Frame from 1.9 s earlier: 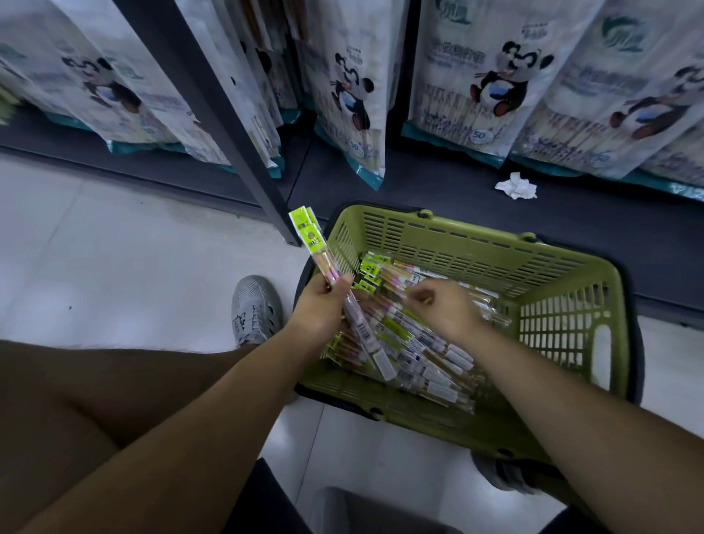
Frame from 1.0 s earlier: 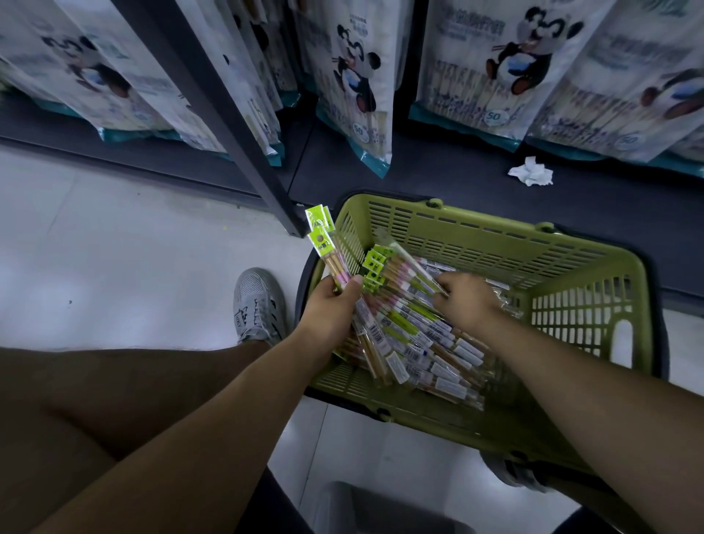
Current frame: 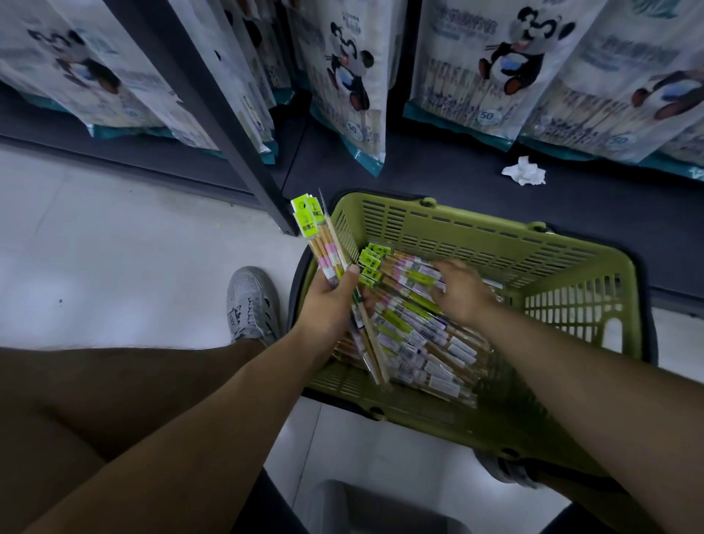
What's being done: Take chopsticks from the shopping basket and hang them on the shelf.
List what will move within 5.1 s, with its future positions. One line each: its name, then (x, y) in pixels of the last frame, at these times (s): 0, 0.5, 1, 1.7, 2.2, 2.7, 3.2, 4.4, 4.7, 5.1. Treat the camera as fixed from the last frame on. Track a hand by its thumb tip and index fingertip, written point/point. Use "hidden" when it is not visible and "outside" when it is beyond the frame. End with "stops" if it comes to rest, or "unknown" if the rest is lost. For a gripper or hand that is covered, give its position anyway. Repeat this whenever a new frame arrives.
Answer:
bunch of green-tagged chopstick packs: (342, 288) (341, 287) (343, 287) (347, 287) (390, 256) (429, 89) hidden hidden hidden hidden
left hand: (354, 265)/(356, 264) (353, 267)/(354, 270) (355, 268)/(358, 266) (362, 267)/(365, 264) (404, 205)/(404, 198) outside unknown
right hand: (427, 286)/(435, 262) (415, 290)/(432, 262) (423, 285)/(428, 272) (421, 275)/(437, 283) (396, 234)/(414, 235) (476, 45)/(477, 55) unknown

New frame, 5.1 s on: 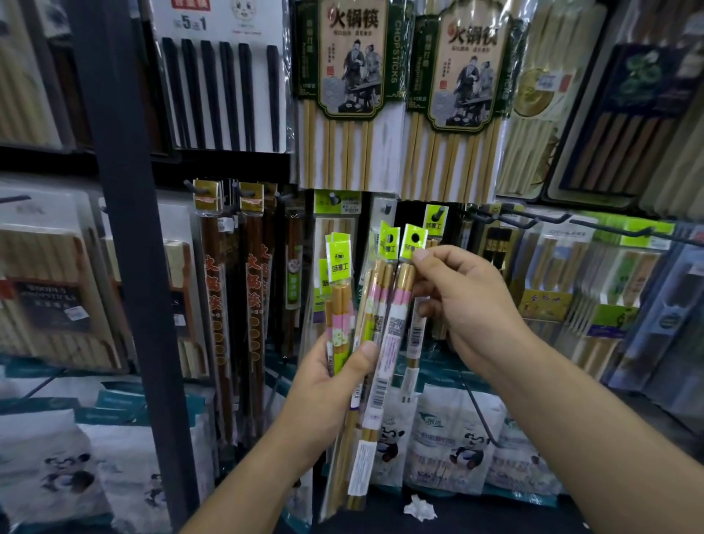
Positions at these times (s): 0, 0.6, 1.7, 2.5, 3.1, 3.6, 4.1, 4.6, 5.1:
bunch of green-tagged chopstick packs: (350, 369) (345, 365) (341, 364) (343, 367) (335, 362) (337, 365) (339, 365) (308, 350) (309, 356)
green-tagged chopstick pack: (386, 363) (432, 316) (428, 320) hidden hidden hidden hidden hidden hidden
green-tagged chopstick pack: hidden hidden (403, 326) (421, 303) hidden hidden hidden hidden hidden
green-tagged chopstick pack: hidden hidden (353, 366) (363, 358) (412, 320) (421, 315) (417, 311) stops
clear chopstick pack with white-green label: hidden hidden hidden (354, 356) (348, 368) (349, 371) (360, 369) (372, 310) (368, 306)
left hand: (372, 345)/(374, 324) (366, 338)/(369, 343) (355, 337)/(371, 338) (372, 341)/(368, 332) (359, 341)/(366, 335) (362, 343)/(365, 336) (371, 345)/(368, 335) (329, 325)/(332, 337) (330, 325)/(332, 340)
right hand: (415, 253)/(406, 266) (448, 220)/(439, 237) (436, 231)/(427, 246) (434, 241)/(431, 269) (449, 217)/(439, 238) (447, 230)/(438, 251) (384, 260)/(378, 274) (403, 213)/(391, 241) (401, 212)/(394, 245)

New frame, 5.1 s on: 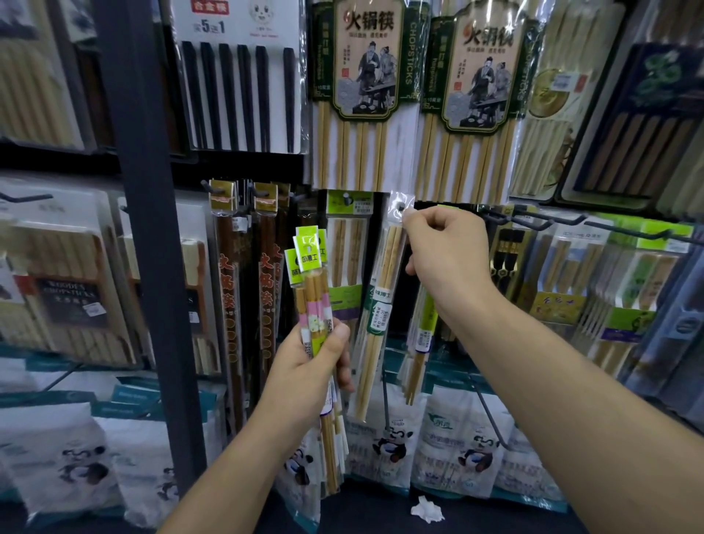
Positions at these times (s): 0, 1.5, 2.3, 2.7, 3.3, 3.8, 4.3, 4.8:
bunch of green-tagged chopstick packs: (321, 355) (342, 370) (354, 370) (341, 369) (342, 373) (354, 381) hidden hidden
clear chopstick pack with white-green label: (381, 306) (388, 291) stops
green-tagged chopstick pack: hidden hidden (350, 362) (409, 333) (434, 324) (427, 313) hidden hidden
green-tagged chopstick pack: hidden hidden hidden (347, 345) (351, 351) (374, 364) (421, 333) (437, 323)
green-tagged chopstick pack: hidden hidden hidden (335, 372) (336, 376) (351, 383) (344, 374) (346, 379)
left hand: (342, 324)/(344, 339) (353, 325)/(371, 344) (376, 337)/(387, 328) (358, 329)/(377, 335) (358, 327)/(378, 355) (380, 339)/(401, 366) (367, 337)/(390, 340) (355, 328)/(370, 352)
right hand: (414, 212)/(406, 245) (458, 227)/(449, 242) (415, 258)/(407, 272) (441, 242)/(429, 259) (456, 236)/(443, 254) (403, 271)/(392, 282) (457, 231)/(449, 245) (458, 235)/(449, 253)

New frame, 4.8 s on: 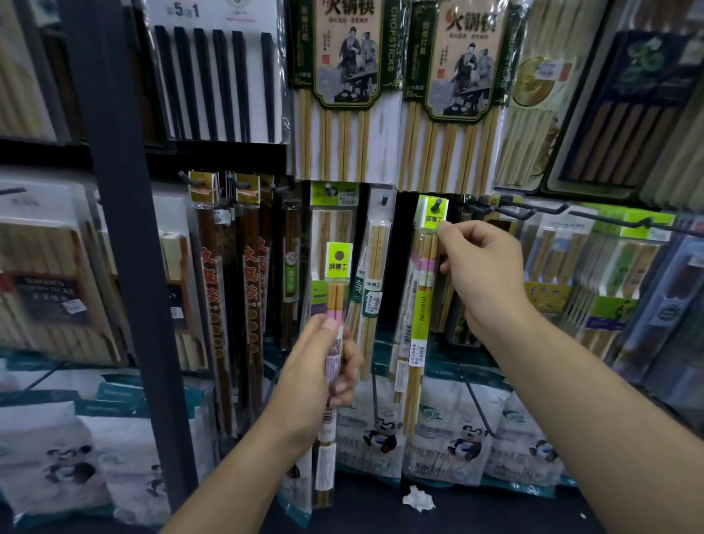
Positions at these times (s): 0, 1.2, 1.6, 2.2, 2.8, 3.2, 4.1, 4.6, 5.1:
green-tagged chopstick pack: (331, 372) (416, 319) (417, 302) (410, 276) (408, 279) hidden hidden hidden hidden
left hand: (339, 320)/(354, 344) (429, 280)/(426, 280) (432, 260)/(423, 252) (418, 251)/(409, 240) (350, 497)/(354, 498) outside outside outside outside
right hand: (443, 226)/(433, 243) (441, 214)/(433, 239) (432, 262)/(433, 249) (416, 275)/(419, 246) (410, 514)/(408, 516) outside outside outside outside

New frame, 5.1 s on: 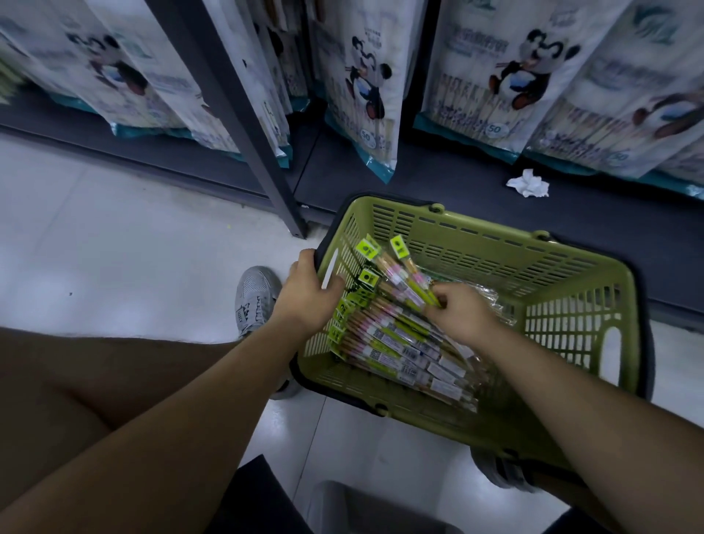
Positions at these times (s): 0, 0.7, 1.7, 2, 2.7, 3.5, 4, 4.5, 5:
second bunch of green-tagged chopstick packs: (427, 299) (325, 268) (329, 280) (328, 281) (355, 275) (324, 282) (323, 282) (326, 278) (399, 230)
green-tagged chopstick pack: hidden hidden hidden hidden hidden hidden hidden (413, 299) (425, 206)
left hand: (343, 273)/(326, 259) (332, 236)/(335, 245) (339, 252)/(339, 256) (339, 253)/(339, 258) (356, 240)/(363, 234) (338, 248)/(335, 249) (337, 246)/(335, 248) (335, 237)/(337, 250) (419, 191)/(418, 187)
right hand: (422, 307)/(430, 314) (402, 311)/(404, 305) (403, 331)/(415, 320) (405, 331)/(412, 330) (355, 262)/(367, 272) (404, 346)/(411, 329) (405, 346)/(411, 334) (410, 306)/(411, 305) (409, 228)/(426, 213)

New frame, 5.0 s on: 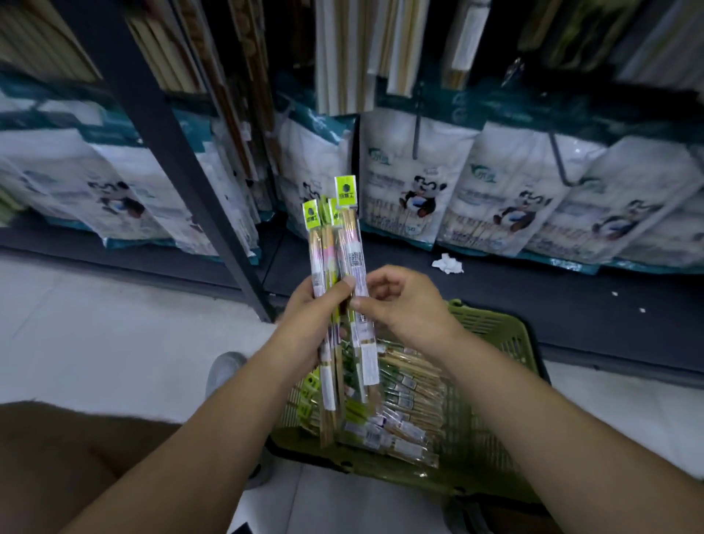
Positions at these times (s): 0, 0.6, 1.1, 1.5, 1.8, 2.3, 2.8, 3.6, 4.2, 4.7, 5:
second bunch of green-tagged chopstick packs: (342, 306) (368, 99) outside (380, 9) outside outside outside outside outside outside outside
green-tagged chopstick pack: (359, 288) (407, 77) outside outside outside outside outside outside hidden hidden hidden
left hand: (352, 279)/(353, 275) (415, 61)/(403, 71) outside outside outside outside outside outside outside outside outside
right hand: (348, 304)/(357, 293) outside outside outside outside outside outside outside outside outside outside

